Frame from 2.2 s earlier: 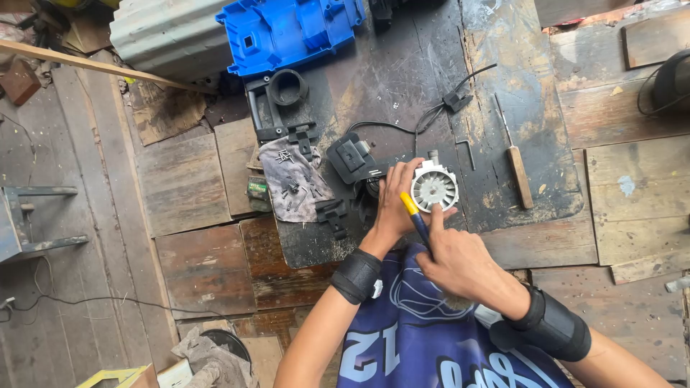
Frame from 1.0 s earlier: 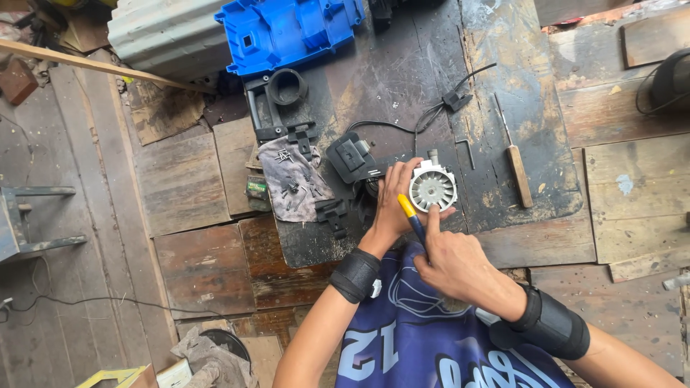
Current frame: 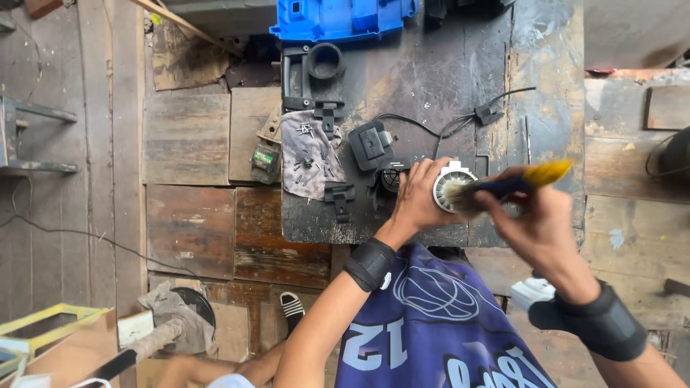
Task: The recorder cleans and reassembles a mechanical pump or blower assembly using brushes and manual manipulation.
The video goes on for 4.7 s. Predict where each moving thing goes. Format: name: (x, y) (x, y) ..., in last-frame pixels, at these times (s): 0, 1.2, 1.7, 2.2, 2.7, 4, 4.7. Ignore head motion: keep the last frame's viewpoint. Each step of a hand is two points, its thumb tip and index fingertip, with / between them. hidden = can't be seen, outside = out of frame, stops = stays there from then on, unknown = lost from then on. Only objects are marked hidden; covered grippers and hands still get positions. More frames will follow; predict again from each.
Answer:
paintbrush with blue and yellow handle: (505, 186) (483, 206) (458, 234) (502, 242) (459, 227) (475, 234) (466, 240)
left hand: (464, 221)/(449, 160) (465, 216)/(445, 157) (462, 206)/(444, 155) (464, 220)/(445, 159) (465, 219)/(446, 159) (464, 218)/(442, 160) (460, 220)/(442, 159)
right hand: (478, 197)/(491, 178) (478, 217)/(458, 194) (456, 246)/(437, 227) (488, 249)/(483, 230) (469, 236)/(455, 181) (479, 243)/(466, 191) (472, 247)/(453, 202)

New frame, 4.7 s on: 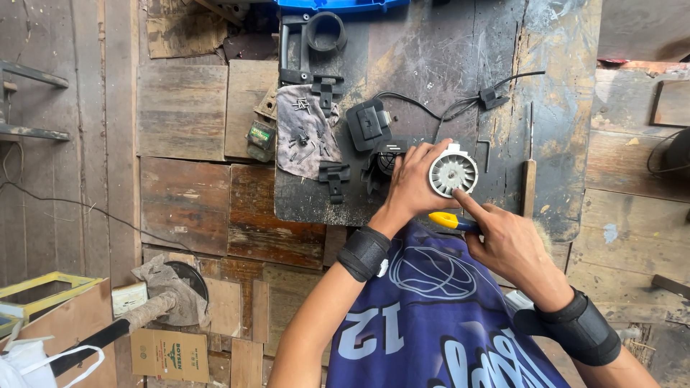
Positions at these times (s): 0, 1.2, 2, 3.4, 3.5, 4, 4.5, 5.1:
paintbrush with blue and yellow handle: (469, 226) (453, 213) (451, 208) (534, 197) (579, 196) (500, 184) (502, 184) (538, 228)
pump motor assembly with white fan: (453, 175) (455, 178) (453, 178) (450, 178) (453, 177) (449, 174) (456, 178) (468, 183)
left hand: (463, 205)/(449, 141) (463, 203)/(450, 141) (455, 200)/(448, 143) (458, 208)/(446, 137) (459, 211)/(454, 136) (464, 202)/(460, 151) (463, 211)/(455, 150) (469, 209)/(478, 152)
right hand: (474, 233)/(458, 186) (456, 223)/(440, 173) (455, 219)/(454, 157) (518, 193)/(522, 181) (549, 181)/(543, 167) (475, 172)/(480, 151) (487, 167)/(503, 144) (518, 211)/(530, 194)

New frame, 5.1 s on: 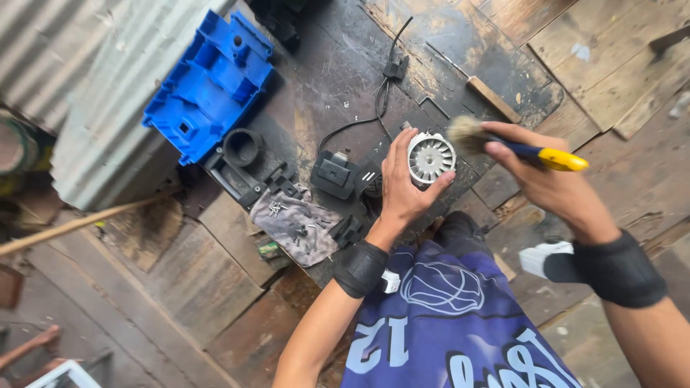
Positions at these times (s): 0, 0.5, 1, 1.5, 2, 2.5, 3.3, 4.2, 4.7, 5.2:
paintbrush with blue and yellow handle: (517, 148) (520, 110) (523, 62) (505, 72) (492, 82) (489, 91) (418, 111) (450, 137) (446, 169) (450, 187)
pump motor assembly with white fan: (430, 160) (451, 142) (443, 142) (427, 139) (424, 134) (423, 135) (414, 136) (410, 157) (401, 172) (400, 176)
left hand: (452, 178)/(413, 130) (426, 154)/(399, 130) (400, 146)/(380, 130) (389, 143)/(373, 136) (387, 138)/(371, 134) (384, 142)/(367, 138) (376, 144)/(363, 135) (374, 149)/(361, 138) (371, 151)/(357, 140) (370, 152)/(355, 142)
right hand: (488, 150)/(484, 127) (463, 129)/(457, 100) (449, 104)/(429, 97) (442, 119)/(429, 114) (444, 133)/(434, 117) (456, 130)/(445, 117) (400, 131)/(407, 126) (431, 151)/(421, 143) (436, 165)/(409, 168) (424, 176)/(410, 172)

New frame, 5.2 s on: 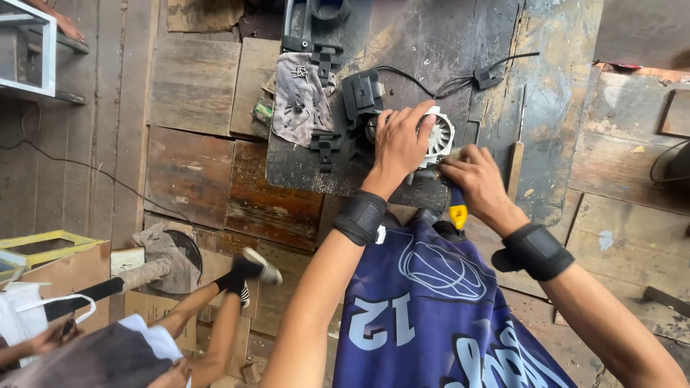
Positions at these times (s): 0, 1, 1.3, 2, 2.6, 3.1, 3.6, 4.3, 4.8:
paintbrush with blue and yellow handle: (455, 194) (521, 213) (504, 184) (493, 105) (493, 105) (515, 158) (482, 113) outside outside
pump motor assembly with white fan: (436, 138) (467, 78) (465, 69) (459, 68) (454, 60) (455, 49) stops
black plastic motor cover: (365, 136) (365, 136) (365, 136) (365, 136) (402, 98) (398, 93) (404, 97) (396, 93) (399, 93)
left hand: (431, 116)/(430, 100) (475, 95)/(477, 69) (477, 88)/(481, 60) (449, 74)/(456, 22) (393, 139)/(388, 67) (388, 126)/(386, 69) (390, 131)/(396, 71) (385, 127)/(394, 68) (388, 125)/(398, 67)
right hand: (445, 180)/(439, 166) (495, 223)/(516, 227) (481, 206)/(507, 200) (441, 138)/(481, 117) (460, 143)/(490, 117) (512, 177)/(533, 178) unknown

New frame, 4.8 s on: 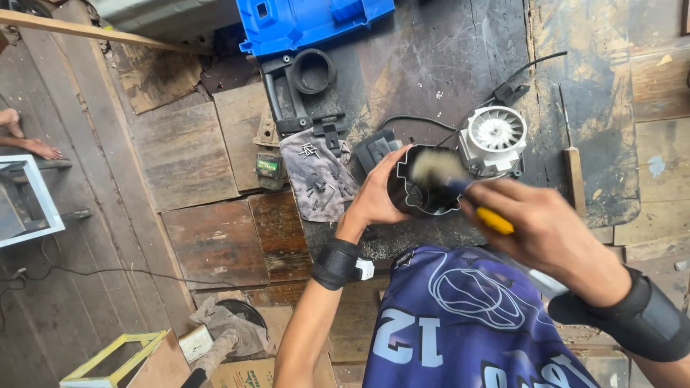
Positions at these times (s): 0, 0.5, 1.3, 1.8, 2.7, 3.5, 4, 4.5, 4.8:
paintbrush with blue and yellow handle: (461, 189) (473, 173) (431, 183) (435, 181) (436, 200) (492, 216) (482, 207) (522, 197) (520, 221)
left hand: (419, 210)/(411, 144) (419, 213)/(413, 146) (420, 216)/(419, 154) (407, 212)/(421, 153) (394, 205)/(426, 151) (392, 198)/(433, 154) (393, 198)/(431, 155) (388, 194)/(419, 142) (387, 194)/(424, 149)
right hand: (467, 208)/(464, 186) (467, 199)/(471, 178) (436, 185)/(442, 176) (458, 189)/(465, 181) (448, 204)/(446, 196) (476, 220)/(471, 213) (478, 200)/(473, 194) (492, 205)/(497, 206) (481, 235)/(485, 227)

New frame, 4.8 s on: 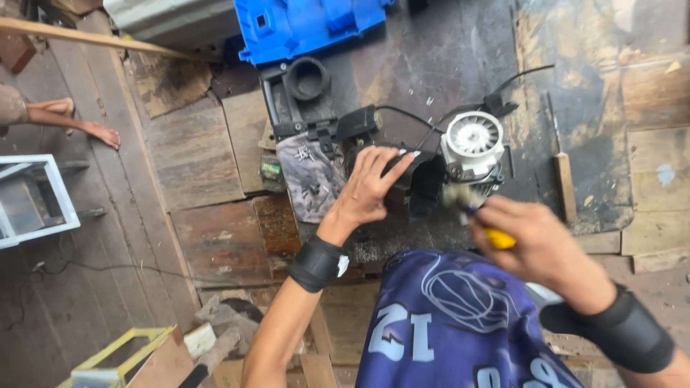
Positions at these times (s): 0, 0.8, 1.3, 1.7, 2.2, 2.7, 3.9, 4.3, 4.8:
paintbrush with blue and yellow handle: (478, 214) (502, 225) (395, 192) (400, 179) (384, 174) (410, 175) (392, 173) (408, 157) (411, 179)
black plastic motor cover: (415, 180) (403, 172) (397, 166) (396, 172) (393, 170) (386, 169) (385, 174) (385, 178) (390, 172)
left hand: (378, 196)/(409, 151) (384, 196)/(391, 149) (384, 197)/(385, 146) (386, 200)/(386, 152) (391, 199)/(386, 151) (393, 204)/(378, 142) (396, 202)/(382, 147) stops
right hand: (462, 234)/(466, 227) (501, 230)/(502, 212) (403, 206)/(390, 190) (397, 187)/(392, 171) (382, 181)/(381, 174) (410, 182)/(411, 176) (404, 198)/(402, 186) (421, 162)/(414, 156) (435, 192)/(421, 175)

